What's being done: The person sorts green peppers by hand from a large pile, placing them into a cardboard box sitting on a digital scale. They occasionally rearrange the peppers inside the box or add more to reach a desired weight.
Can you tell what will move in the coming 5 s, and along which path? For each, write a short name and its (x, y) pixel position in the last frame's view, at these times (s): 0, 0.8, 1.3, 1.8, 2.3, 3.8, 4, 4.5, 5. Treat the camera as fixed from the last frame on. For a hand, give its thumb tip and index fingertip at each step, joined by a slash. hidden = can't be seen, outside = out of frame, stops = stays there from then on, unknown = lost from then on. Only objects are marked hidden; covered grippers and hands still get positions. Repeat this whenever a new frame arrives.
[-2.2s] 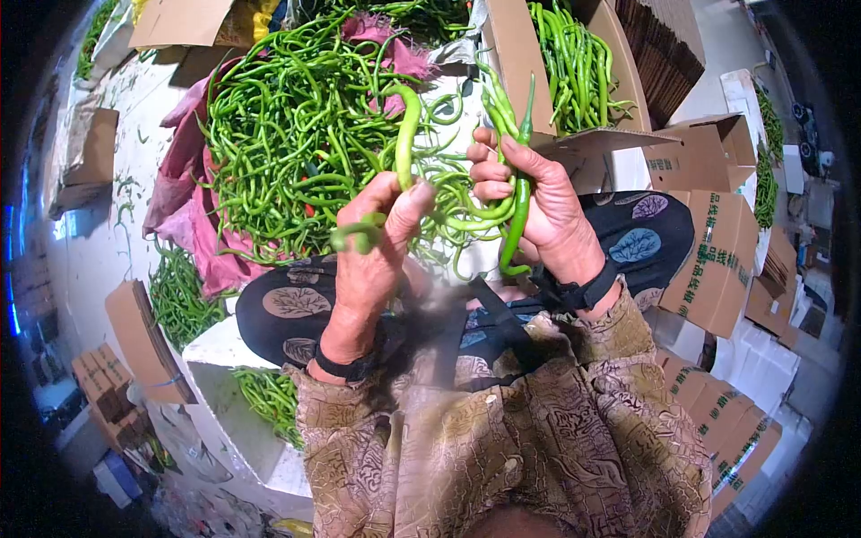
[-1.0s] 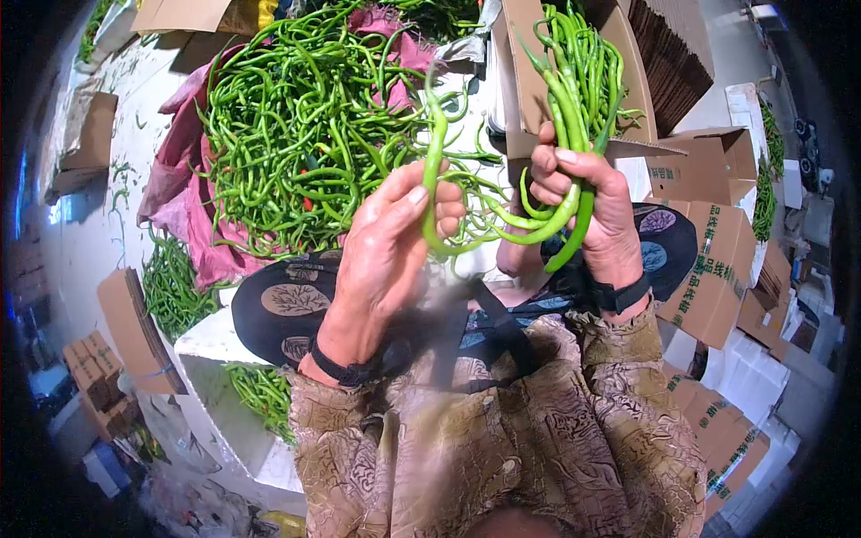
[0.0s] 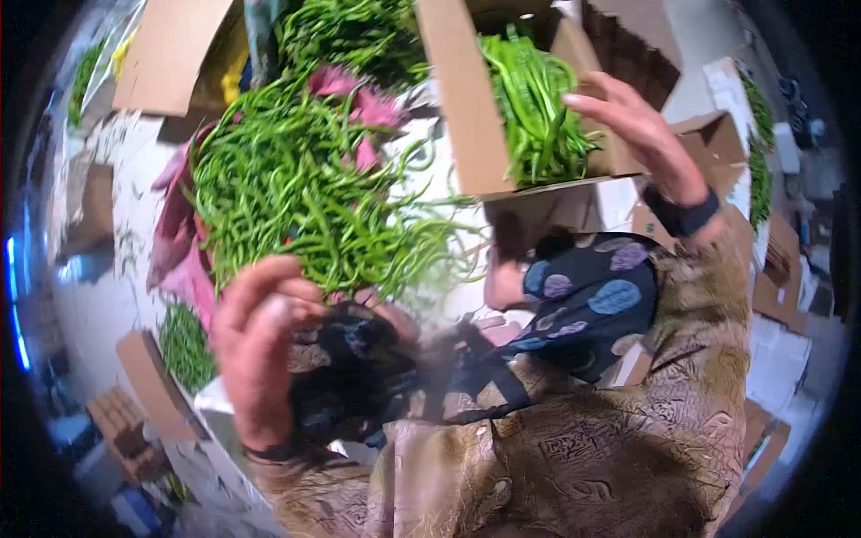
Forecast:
handful of long green peppers: hidden hidden hidden (374, 239) (382, 222) (278, 345) (292, 343) (306, 320) (305, 312)
dark green pepper: hidden hidden hidden hidden hidden (403, 322) (417, 283) (451, 271) (526, 238)
pair of curly green peppers: hidden hidden hidden hidden hidden (296, 272) (304, 272) (317, 254) (325, 248)
left hand: (281, 299)/(286, 260) (335, 263)/(330, 244) (324, 272)/(315, 256) (375, 262)/(365, 246) (389, 228)/(375, 225) (270, 352)/(292, 302) (274, 353)/(280, 311) (295, 333)/(305, 286) (300, 326)/(312, 279)
right hand: (588, 107)/(579, 81) (446, 237)/(449, 221) (433, 235)/(435, 228) (424, 239)/(430, 226) (399, 244)/(388, 221) (389, 280)/(367, 271) (408, 262)/(383, 254) (457, 251)/(418, 225) (532, 149)/(480, 145)

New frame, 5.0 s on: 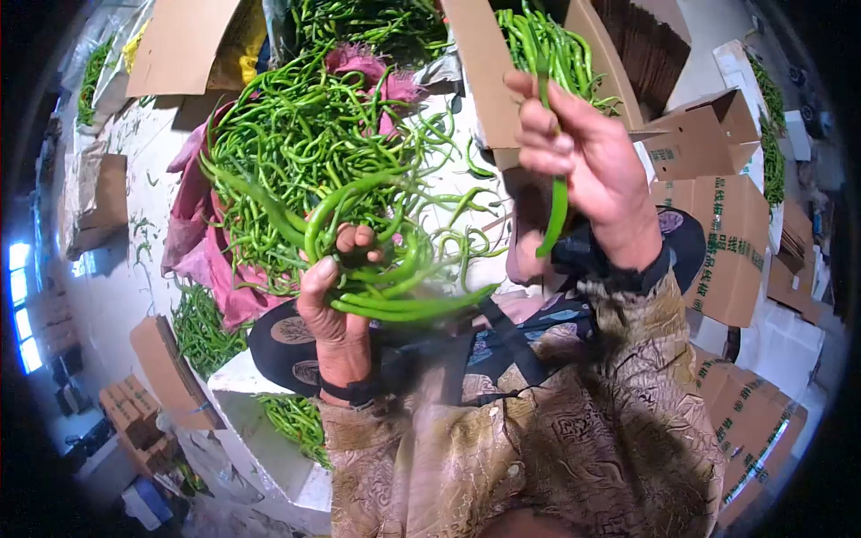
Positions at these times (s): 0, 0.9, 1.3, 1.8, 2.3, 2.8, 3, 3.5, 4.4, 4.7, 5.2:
handful of long green peppers: (330, 256) (352, 230) (348, 273) (361, 247) (353, 248) (357, 235) (374, 223) (374, 226) (373, 217) (360, 229) (356, 238)
dark green pepper: (557, 168) (220, 419) hidden hidden hidden hidden hidden hidden hidden hidden hidden
pair of curly green peppers: (352, 188) (371, 186) (374, 231) (397, 201) (433, 144) (459, 104) (452, 101) (535, 8) hidden hidden hidden
left hand: (324, 268)/(338, 224) (360, 230)/(358, 200) (341, 292)/(367, 225) (341, 232)/(374, 205) (339, 228)/(355, 212) (350, 225)/(370, 204) (371, 230)/(394, 210) (380, 251)/(393, 209) (377, 212)/(390, 193) (369, 211)/(381, 196) (327, 207)/(340, 202)
right hand: (557, 81)/(508, 81) (237, 445)/(220, 434) (403, 247)/(350, 185) (418, 218)/(402, 215) (454, 154)/(432, 150) (486, 110)/(457, 106) (475, 102)/(452, 103) (566, 18)/(538, 15) (403, 239)/(409, 216) (388, 229)/(389, 208) (393, 221)/(392, 215)

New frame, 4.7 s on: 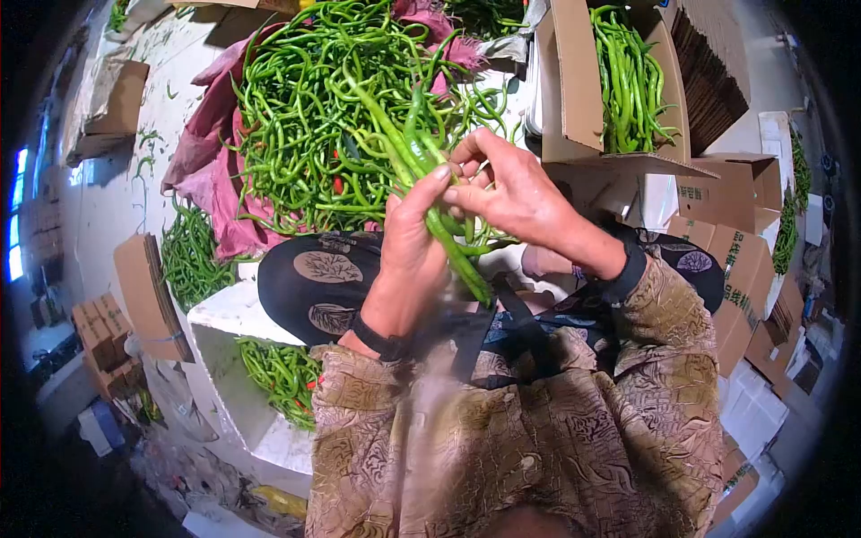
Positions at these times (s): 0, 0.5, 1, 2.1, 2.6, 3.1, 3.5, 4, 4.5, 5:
handful of long green peppers: (422, 182) (416, 188) (414, 184) (399, 158) (397, 163) (408, 167) (433, 165) (496, 166) (585, 150) (709, 107)
bunch of slender green peppers: hidden (474, 144) (511, 172) (477, 166) (556, 155) (606, 118) (715, 56) (653, 87) hidden hidden
left hand: (441, 165)/(453, 153) (390, 149)/(406, 148) (398, 149)/(410, 146) (383, 148)/(410, 133) (428, 165)/(429, 145) (440, 167)/(444, 149) (471, 177)/(474, 162) (525, 203)/(522, 188) (416, 182)/(397, 148) (481, 190)/(481, 173)
right hand: (459, 190)/(460, 168) (475, 182)/(467, 176) (502, 195)/(492, 190) (467, 179)/(462, 169) (566, 139)/(537, 132) (617, 102)/(578, 71) (718, 41)/(693, 11) (506, 172)/(497, 153) (588, 128)/(575, 118) (719, 69)/(691, 43)

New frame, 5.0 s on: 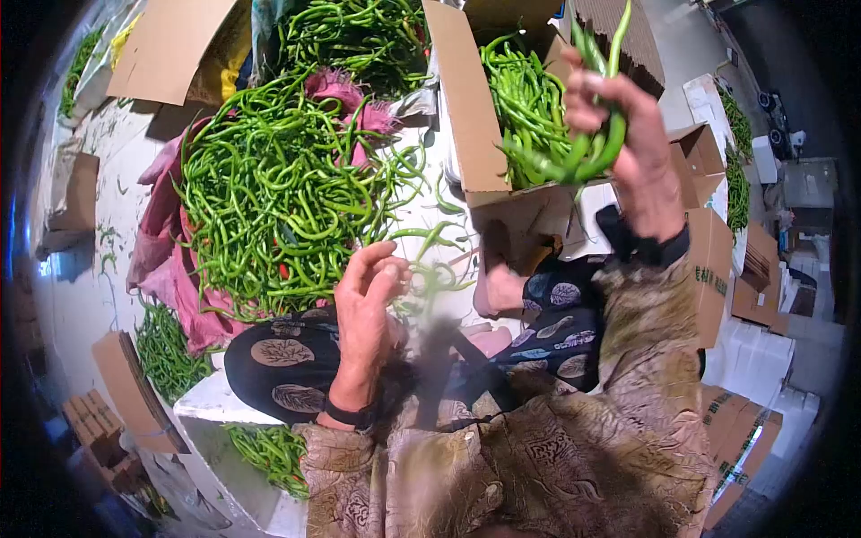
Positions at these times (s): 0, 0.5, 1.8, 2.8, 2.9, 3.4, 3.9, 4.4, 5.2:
handful of long green peppers: (603, 114) (524, 136) hidden hidden hidden hidden hidden hidden hidden
handful of curved green peppers: hidden hidden (343, 217) (312, 117) (332, 95) (472, 76) stops
left hand: (392, 264)/(391, 246) (247, 268)/(252, 241) (357, 217)/(354, 213) (340, 108)/(342, 110) (365, 66)/(371, 70) (416, 56)/(415, 69) (261, 246)/(261, 227) (342, 261)/(344, 249) (439, 114)/(439, 121)
right hand: (595, 78)/(565, 60) (459, 306)/(462, 311) (451, 220)/(453, 207) (531, 193)/(499, 170) (590, 104)/(564, 87) (639, 148)/(628, 142) (656, 181)/(644, 173) (659, 214)/(648, 207) (603, 128)/(589, 128)

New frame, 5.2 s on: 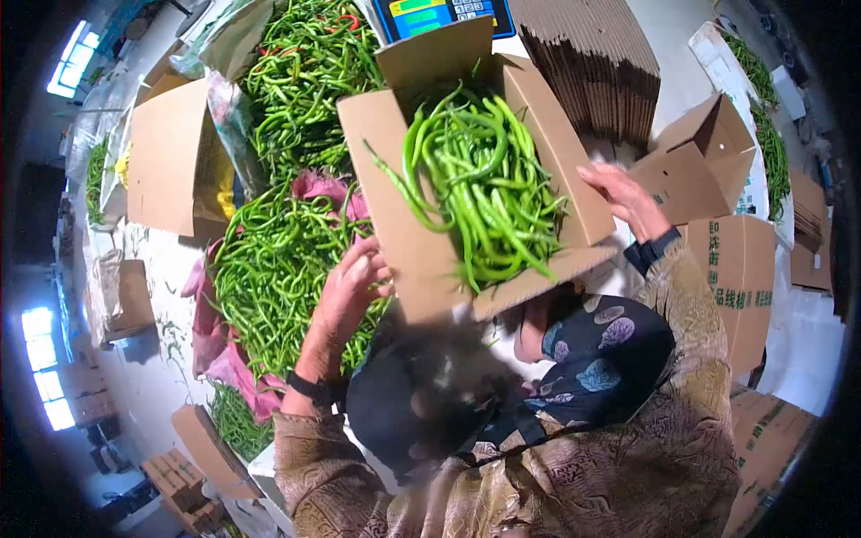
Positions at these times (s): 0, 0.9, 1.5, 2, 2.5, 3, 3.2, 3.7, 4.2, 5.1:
open cardboard box of peppers: (474, 186) (485, 204) stops
long pointed green pepper: hidden hidden (443, 309) (438, 315) (440, 232) (425, 216) hidden hidden hidden hidden
left hand: (366, 260)/(383, 246) (402, 223)/(403, 215) (397, 225)/(398, 224) (371, 246)/(367, 226) (374, 258)/(379, 241) (436, 250)/(430, 227) (457, 277)/(446, 221) (446, 273)/(455, 231) (446, 276)/(451, 250) (353, 263)/(348, 245)
right hand: (585, 173)/(573, 172) (596, 236)/(591, 226) (521, 167)/(512, 158) (474, 302)/(460, 293) (445, 233)/(447, 245) (497, 238)/(515, 227) (513, 279)/(528, 269) (524, 279)/(536, 274) (480, 179)/(495, 150) (562, 190)/(567, 174)

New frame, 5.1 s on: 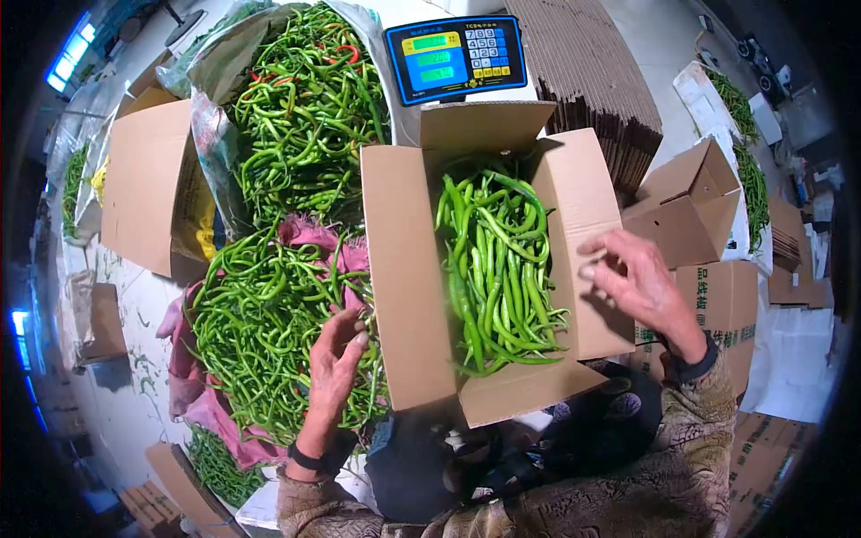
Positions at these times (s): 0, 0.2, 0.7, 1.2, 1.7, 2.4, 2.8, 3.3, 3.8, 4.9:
left hand: (364, 335)/(354, 313) (353, 360)/(344, 342) (333, 411)/(322, 398) (263, 403)/(253, 392) (268, 357)/(237, 348) (305, 399)/(274, 366) (301, 379)/(278, 356) (289, 342)/(245, 330) (302, 343)/(255, 323) (279, 342)/(259, 328)
right hand: (593, 271)/(594, 252) (590, 319)/(588, 300) (576, 389)/(569, 367) (530, 489)/(525, 469) (501, 489)/(505, 473) (467, 472)/(459, 466) (462, 468)/(460, 463) (449, 461)/(446, 452) (452, 451)/(450, 449) (441, 454)/(439, 450)

